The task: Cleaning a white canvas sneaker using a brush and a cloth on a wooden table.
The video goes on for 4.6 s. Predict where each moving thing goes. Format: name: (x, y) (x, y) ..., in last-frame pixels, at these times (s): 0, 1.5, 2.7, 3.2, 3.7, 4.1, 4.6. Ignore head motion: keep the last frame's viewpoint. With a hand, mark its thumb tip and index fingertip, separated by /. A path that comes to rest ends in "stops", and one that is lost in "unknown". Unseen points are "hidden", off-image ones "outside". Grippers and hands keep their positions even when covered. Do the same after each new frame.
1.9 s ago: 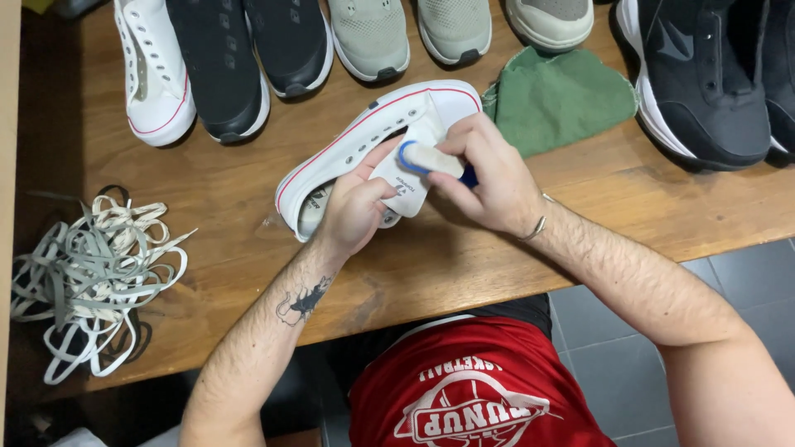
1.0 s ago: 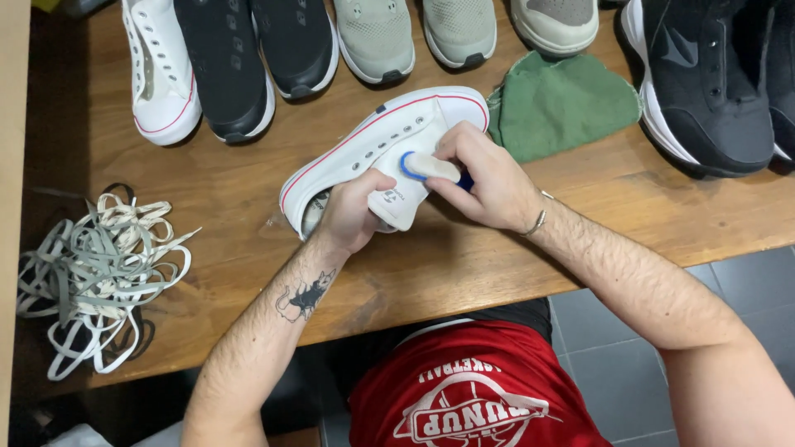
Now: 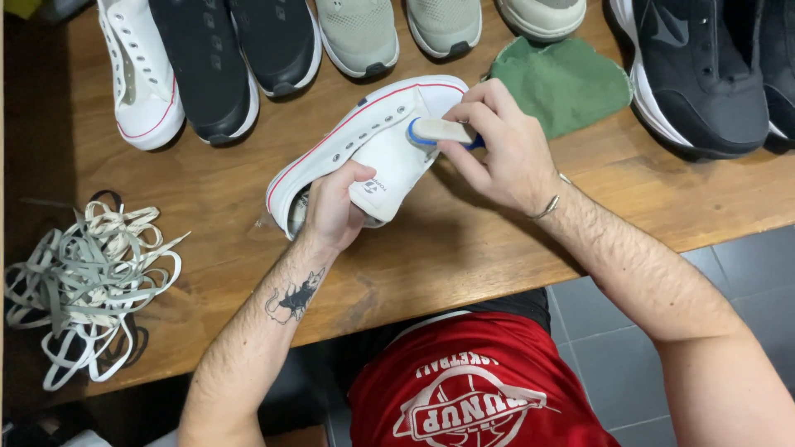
blue and white cleaning brush: (443, 133) (448, 150) (440, 177) (446, 142) (456, 137) (454, 158) (456, 139)
left hand: (370, 172)/(375, 147) (376, 146)/(380, 145) (373, 164)/(384, 137) (374, 169)/(381, 147) (377, 177)/(396, 136) (364, 171)/(389, 153) (365, 171)/(385, 161)
right hand: (441, 140)/(451, 118) (447, 153)/(442, 139) (437, 183)/(433, 172) (451, 149)/(457, 140) (454, 143)/(460, 129) (454, 167)/(448, 146) (462, 149)/(459, 126)

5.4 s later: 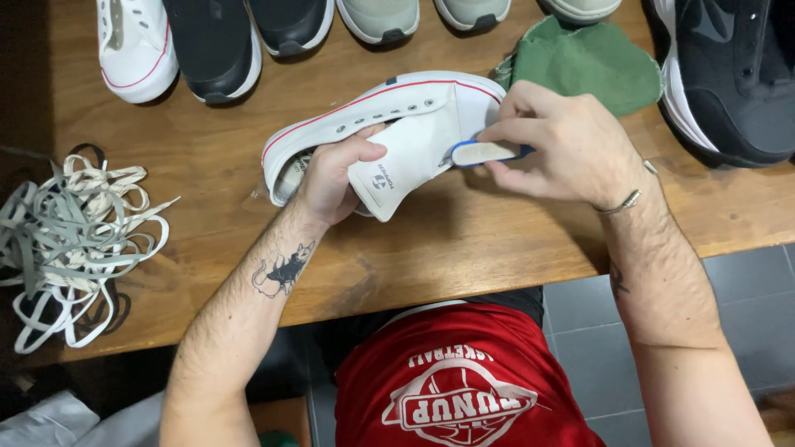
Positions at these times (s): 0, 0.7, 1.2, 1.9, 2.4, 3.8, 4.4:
blue and white cleaning brush: (488, 153) (475, 171) (469, 140) (481, 154) (481, 149) (470, 121) (454, 141)
left hand: (378, 149)/(404, 139) (392, 146)/(402, 132) (395, 144)/(404, 128) (379, 150)/(406, 129) (378, 151)/(401, 139) (387, 149)/(393, 140) (385, 158)/(389, 158)
right hand: (485, 161)/(484, 135) (465, 178)/(458, 159) (466, 148)/(462, 126) (477, 162)/(463, 144) (479, 156)/(473, 132) (469, 135)/(474, 108) (447, 152)/(461, 131)

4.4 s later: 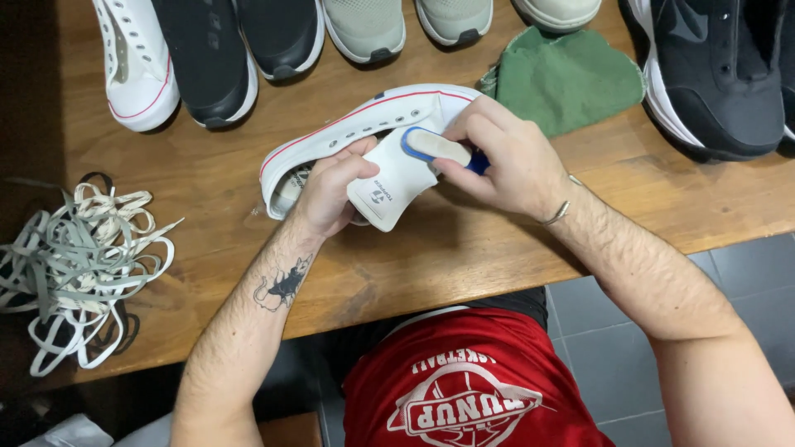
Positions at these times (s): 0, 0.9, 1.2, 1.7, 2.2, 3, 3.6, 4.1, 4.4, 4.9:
blue and white cleaning brush: (440, 149) (451, 159) (473, 123) (477, 122) (465, 163) (457, 157) (470, 153) (450, 160) (473, 145) (463, 159)
left hand: (376, 169)/(379, 169) (387, 160)/(390, 145) (405, 189)/(400, 155) (393, 179)/(398, 141) (390, 178)/(396, 145) (388, 174)/(399, 148) (387, 168)/(396, 133) (388, 175)/(398, 142) (392, 171)/(400, 132) (392, 175)/(399, 134)
right hand: (433, 160)/(446, 139) (442, 170)/(451, 150) (466, 135)/(475, 113) (467, 134)/(475, 110) (436, 167)/(451, 154) (436, 165)/(445, 138) (432, 159)/(449, 141) (432, 166)/(439, 141) (444, 165)/(452, 128) (435, 164)/(448, 151)

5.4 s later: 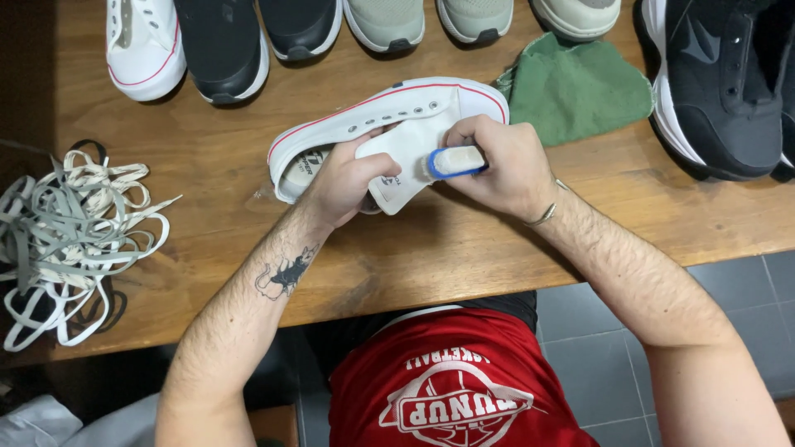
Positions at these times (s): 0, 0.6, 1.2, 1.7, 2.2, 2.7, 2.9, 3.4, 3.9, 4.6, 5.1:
white canvas sneaker with red stripe: (388, 140) (390, 138) (387, 145) (397, 149) (395, 150) (395, 145) (395, 150) (398, 118) (403, 119) (403, 119) (389, 117)
blue and white cleaning brush: (456, 163) (476, 193) (496, 115) (485, 138) (494, 156) (493, 168) (508, 132) (492, 107) (498, 111) (497, 114) (494, 100)
left hand: (406, 167)/(414, 130) (402, 159)/(413, 122) (401, 176)/(400, 163) (407, 137)/(430, 146) (390, 127)/(443, 151) (399, 107)/(434, 134) (397, 107)/(405, 134) (376, 152)/(368, 140) outside outside (421, 131)/(417, 109)
right hand: (442, 166)/(453, 145) (463, 227)/(450, 193) (500, 126)/(503, 93) (493, 152)/(492, 137) (499, 166)/(495, 147) (498, 177)/(493, 164) (505, 144)/(501, 120) (491, 118)/(497, 96) (499, 122)/(504, 101) (490, 129)/(502, 93) (488, 110)/(496, 77)

